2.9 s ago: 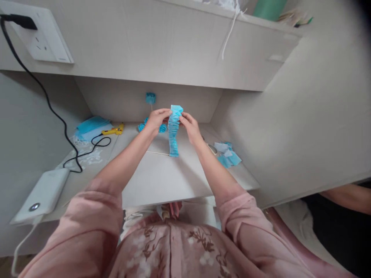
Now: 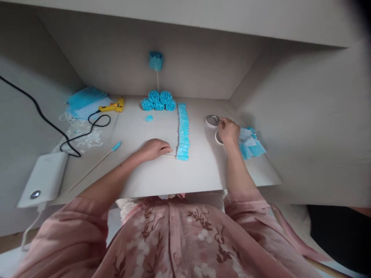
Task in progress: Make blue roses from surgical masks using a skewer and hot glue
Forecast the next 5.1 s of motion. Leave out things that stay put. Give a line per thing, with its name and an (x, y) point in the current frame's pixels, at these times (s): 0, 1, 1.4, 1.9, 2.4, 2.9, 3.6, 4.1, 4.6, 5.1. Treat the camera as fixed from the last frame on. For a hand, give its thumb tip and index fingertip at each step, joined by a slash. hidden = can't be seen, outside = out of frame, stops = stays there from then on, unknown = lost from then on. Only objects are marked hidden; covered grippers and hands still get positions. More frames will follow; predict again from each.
small blue mask petal: (149, 118) (149, 118) (149, 118) (154, 117) (172, 126) (177, 126) (177, 128) (176, 123) (171, 131) (168, 127)
left hand: (171, 149)/(165, 153) (165, 142)/(164, 145) (141, 115)/(142, 116) (152, 114)/(152, 116) (171, 120)/(169, 124) (177, 130)/(172, 133) (176, 132)/(171, 135) (177, 127)/(170, 133) (173, 125)/(170, 129) (169, 121)/(167, 124)
right hand: (221, 123)/(219, 120) (201, 125)/(202, 132) (198, 127)/(202, 135) (196, 124)/(195, 131) (177, 121)/(176, 126) (182, 121)/(183, 127) (182, 119)/(182, 127) (177, 126)/(179, 131) (173, 132)/(177, 136) (173, 132)/(172, 134)

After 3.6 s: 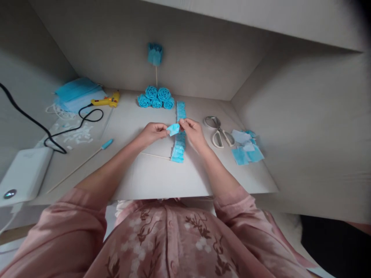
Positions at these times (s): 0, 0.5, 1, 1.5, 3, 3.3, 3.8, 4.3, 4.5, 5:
small blue mask petal: (173, 129) (172, 124) (166, 132) (163, 127) (172, 123) (172, 125) (176, 129) (175, 130) (163, 119) (149, 119)
left hand: (171, 133)/(166, 135) (173, 128)/(166, 134) (169, 125)/(166, 129) (164, 120)/(163, 124) (173, 129)/(167, 131) (171, 130)/(167, 131) (171, 131)/(169, 134) (170, 131)/(167, 132) (157, 123)/(157, 125) (146, 122)/(143, 122)
right hand: (179, 119)/(179, 128) (173, 126)/(175, 131) (169, 133)/(173, 137) (169, 133)/(167, 135) (178, 126)/(176, 129) (182, 119)/(177, 124) (179, 121)/(181, 128) (178, 123)/(179, 129) (182, 120)/(178, 120) (184, 119)/(180, 121)

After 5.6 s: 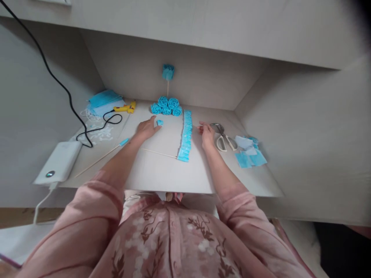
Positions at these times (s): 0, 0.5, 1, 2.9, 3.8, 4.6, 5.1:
white-handled scissors: (223, 137) (223, 137) (223, 137) (223, 137) (220, 143) (217, 152) (216, 152)
wooden skewer with blue tip: (104, 156) (104, 156) (103, 155) (112, 144) stops
left hand: (161, 126)/(155, 117) (135, 137)/(135, 128) (123, 143)/(127, 141) (166, 124)/(172, 124) (168, 126)/(173, 127) (169, 128)/(175, 128) (169, 128)/(175, 129)
right hand: (204, 123)/(199, 123) (204, 124)/(198, 123) (205, 122)/(198, 123) (231, 125)/(226, 126) (219, 148)/(225, 138) (221, 151)/(224, 144) (217, 138)/(216, 140)

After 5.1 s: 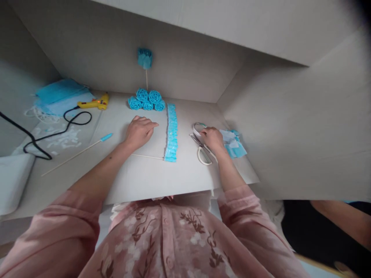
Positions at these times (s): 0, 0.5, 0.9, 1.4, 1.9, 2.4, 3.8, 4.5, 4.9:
white-handled scissors: (202, 148) (202, 148) (202, 148) (202, 148) (202, 147) (195, 136) (169, 133) stops
white tape roll: (199, 128) (208, 120) (181, 134) (171, 131) (167, 121) (161, 119) (171, 118) (172, 118) (172, 122)
left hand: (152, 127)/(158, 127) (153, 128)/(160, 128) (168, 131)/(173, 130) (165, 129)/(165, 135) (157, 115)/(160, 126) (152, 109)/(161, 123) (163, 124)/(171, 130) (165, 128)/(167, 131) (164, 131)/(162, 134)
right hand: (201, 133)/(201, 135) (212, 124)/(209, 127) (193, 129)/(191, 135) (188, 130)/(185, 131) (204, 155)/(206, 147) (197, 143)/(191, 133) (180, 132)/(162, 140) (179, 132)/(164, 139) (176, 136)/(164, 143)

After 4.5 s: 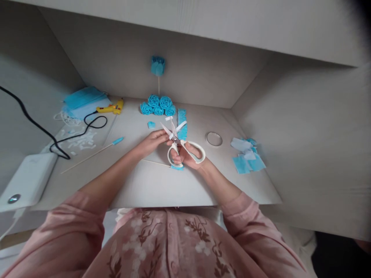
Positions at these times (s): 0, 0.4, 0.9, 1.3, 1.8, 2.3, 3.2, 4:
white tape roll: (178, 128) (178, 132) (177, 134) (179, 137) (170, 128) (164, 124) (176, 132) (178, 132)
left hand: (172, 136)/(174, 138) (171, 139)/(169, 141) (170, 138)/(169, 140) (175, 141)/(170, 143) (167, 127)/(164, 134) (161, 123)/(165, 131) (172, 137)/(174, 138) (171, 137)/(170, 141)
right hand: (186, 141)/(170, 147) (182, 146)/(170, 151) (175, 151)/(167, 151) (175, 150)/(167, 153) (189, 147)/(172, 150) (184, 144)/(172, 150) stops

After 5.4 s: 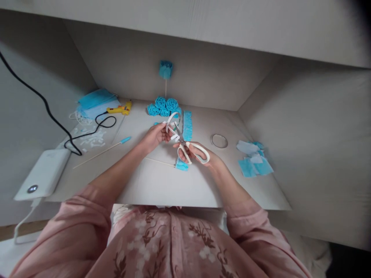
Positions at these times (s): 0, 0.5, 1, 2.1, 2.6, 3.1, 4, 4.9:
white-handled scissors: (184, 143) (184, 143) (185, 142) (184, 143) (173, 155) (185, 143) (186, 138) (183, 140)
white tape roll: (173, 123) (181, 128) (181, 128) (181, 129) (179, 128) (172, 124) (162, 113) (172, 124)
left hand: (168, 121)/(171, 129) (177, 133)/(175, 138) (175, 133)/(176, 139) (174, 134)/(173, 141) (176, 131)/(175, 136) (166, 118)/(171, 133) (152, 109)/(166, 122) (165, 117)/(175, 127)
right hand: (188, 145)/(176, 150) (188, 143)/(175, 149) (190, 141)/(177, 149) (188, 143)/(177, 152) (172, 166)/(165, 157) (191, 144)/(175, 148) (191, 139)/(177, 144) (184, 140)/(174, 141)

